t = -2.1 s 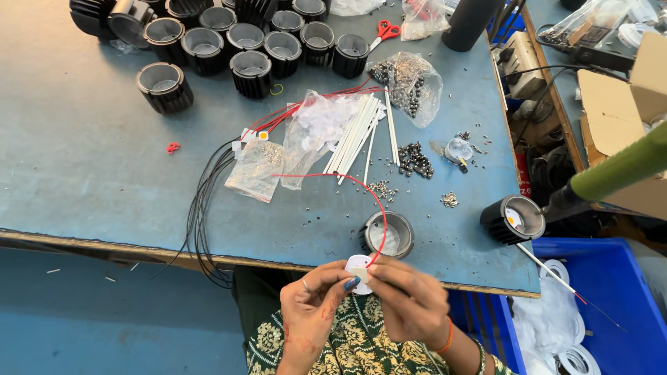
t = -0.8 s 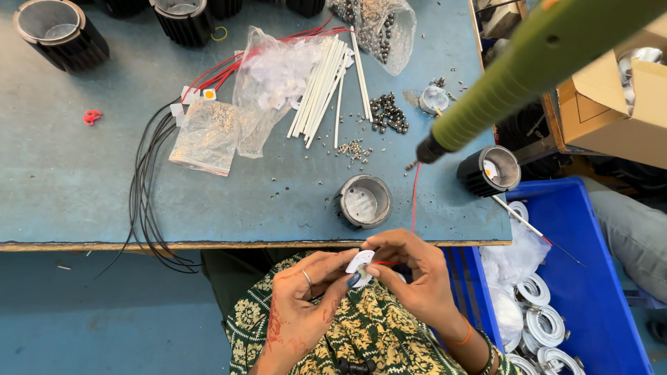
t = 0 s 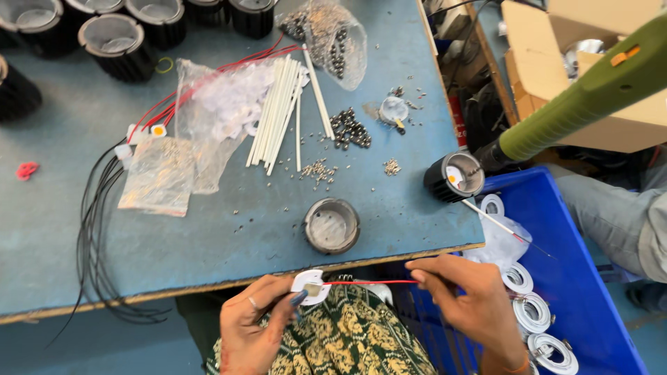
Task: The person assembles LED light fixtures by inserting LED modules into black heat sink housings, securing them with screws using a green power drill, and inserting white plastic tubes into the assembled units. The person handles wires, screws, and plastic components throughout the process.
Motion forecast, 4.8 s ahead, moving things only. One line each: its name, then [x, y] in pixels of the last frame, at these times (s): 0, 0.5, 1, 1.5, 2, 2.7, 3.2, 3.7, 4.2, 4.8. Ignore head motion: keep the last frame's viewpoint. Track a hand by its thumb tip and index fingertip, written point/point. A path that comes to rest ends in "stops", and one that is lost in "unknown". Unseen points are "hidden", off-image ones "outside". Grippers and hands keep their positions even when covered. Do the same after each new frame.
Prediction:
white LED module with red and black wires: [311, 288] [354, 275] [354, 270] [354, 271] [354, 268] [356, 269] [356, 271] [356, 270] [356, 272] [355, 260]
small flat paste applicator blade: [399, 126] [399, 126] [399, 126] [399, 126] [399, 126] [419, 120] [421, 119] [422, 118] [422, 118] [421, 227]
left hand: [299, 297]/[303, 282] [340, 277]/[345, 270] [337, 272]/[343, 264] [339, 272]/[345, 264] [340, 270]/[345, 264] [339, 273]/[345, 263] [341, 272]/[345, 262] [340, 272]/[345, 265] [342, 275]/[347, 269] [344, 267]/[347, 258]
right hand: [412, 277]/[408, 266] [388, 200]/[402, 179] [386, 199]/[389, 188] [401, 145]/[406, 146] [435, 128]/[435, 122] [425, 114]/[424, 111] [415, 118]/[420, 103] [426, 118]/[426, 115] [434, 116]/[430, 112] [438, 232]/[434, 224]

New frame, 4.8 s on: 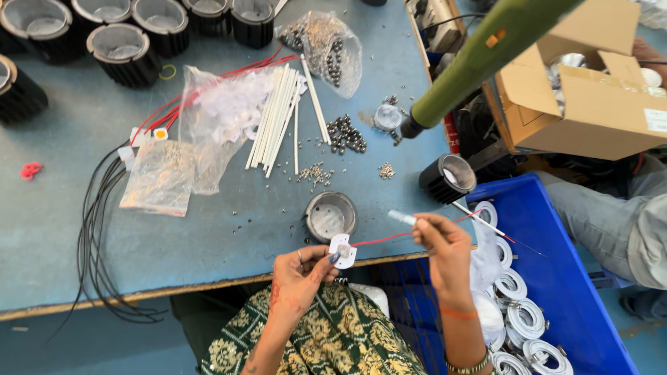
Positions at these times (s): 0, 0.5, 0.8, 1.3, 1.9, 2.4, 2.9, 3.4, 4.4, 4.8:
white LED module with red and black wires: [343, 251] [339, 248] [339, 246] [338, 247] [335, 248] [339, 248] [341, 249] [336, 248] [330, 256] [336, 255]
small flat paste applicator blade: [404, 219] [352, 253] [352, 257] [346, 255] [349, 254] [360, 248] [355, 252] [360, 246] hidden hidden
left hand: [332, 257]/[335, 250] [330, 253]/[332, 247] [328, 253]/[332, 247] [328, 253]/[330, 247] [326, 256]/[330, 247] [328, 256]/[332, 247] [329, 257]/[335, 247] [325, 255]/[330, 246] [315, 263]/[323, 254] [320, 261]/[328, 253]
right hand: [421, 223]/[417, 216] [371, 260]/[370, 250] [366, 268]/[366, 257] [360, 273]/[357, 259] [369, 276]/[357, 256] [379, 262]/[375, 251] [372, 255]/[365, 252] [380, 251]/[375, 247] [405, 126]/[400, 120] [389, 130]/[392, 122]

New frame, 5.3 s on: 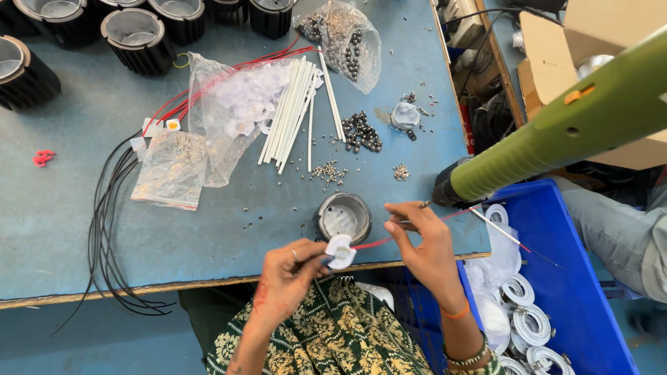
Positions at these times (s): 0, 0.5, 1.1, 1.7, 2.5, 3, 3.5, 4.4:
white LED module with red and black wires: [340, 252] [350, 277] [353, 259] [363, 265] [350, 231] [351, 232] [348, 231] [345, 224]
black round heat sink housing: [344, 218] [345, 231] [347, 225] stops
left hand: [322, 258]/[332, 248] [330, 277]/[342, 268] [328, 263]/[342, 254] [336, 268]/[351, 258] [328, 250]/[330, 243] [332, 261]/[336, 249] [330, 252]/[330, 245] [323, 259]/[343, 241]
right hand: [387, 223]/[386, 208] [359, 212]/[346, 197] [371, 260]/[365, 246] [377, 264]/[369, 256] [380, 244]/[353, 222] [376, 253]/[358, 230] [375, 254]/[357, 229] [370, 250]/[351, 224]

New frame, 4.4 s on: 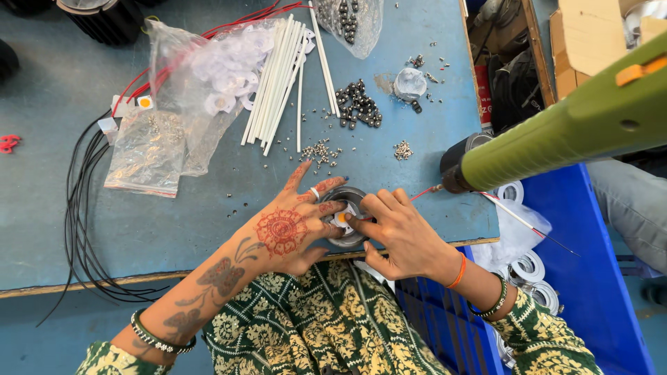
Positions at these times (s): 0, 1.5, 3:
right hand: [369, 250]/[350, 220] [365, 149]/[361, 143] [431, 180]/[437, 165]

